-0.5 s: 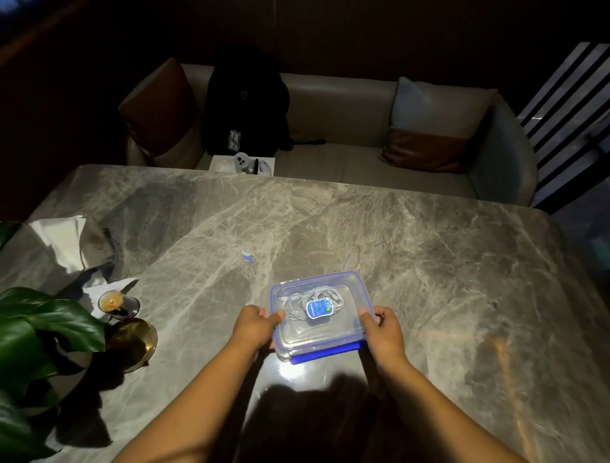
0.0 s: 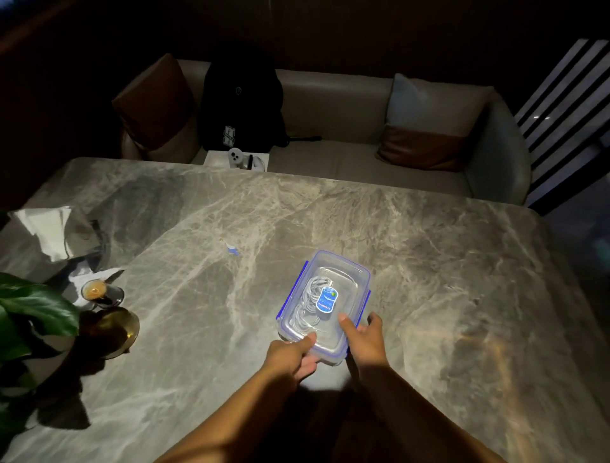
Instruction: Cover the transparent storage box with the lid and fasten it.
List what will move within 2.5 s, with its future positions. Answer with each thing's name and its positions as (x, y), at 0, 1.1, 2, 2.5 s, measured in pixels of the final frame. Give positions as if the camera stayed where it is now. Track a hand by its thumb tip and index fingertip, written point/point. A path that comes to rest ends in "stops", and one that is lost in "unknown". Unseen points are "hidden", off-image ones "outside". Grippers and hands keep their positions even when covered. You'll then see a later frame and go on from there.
clear plastic storage box with blue-latched lid: (325, 305) (351, 307) stops
left hand: (316, 338)/(313, 346) (333, 317)/(304, 310) (332, 309)/(316, 287) (334, 307)/(323, 285)
right hand: (336, 315)/(365, 313) (369, 316)/(376, 313) (378, 313)/(383, 298) (377, 312)/(385, 297)

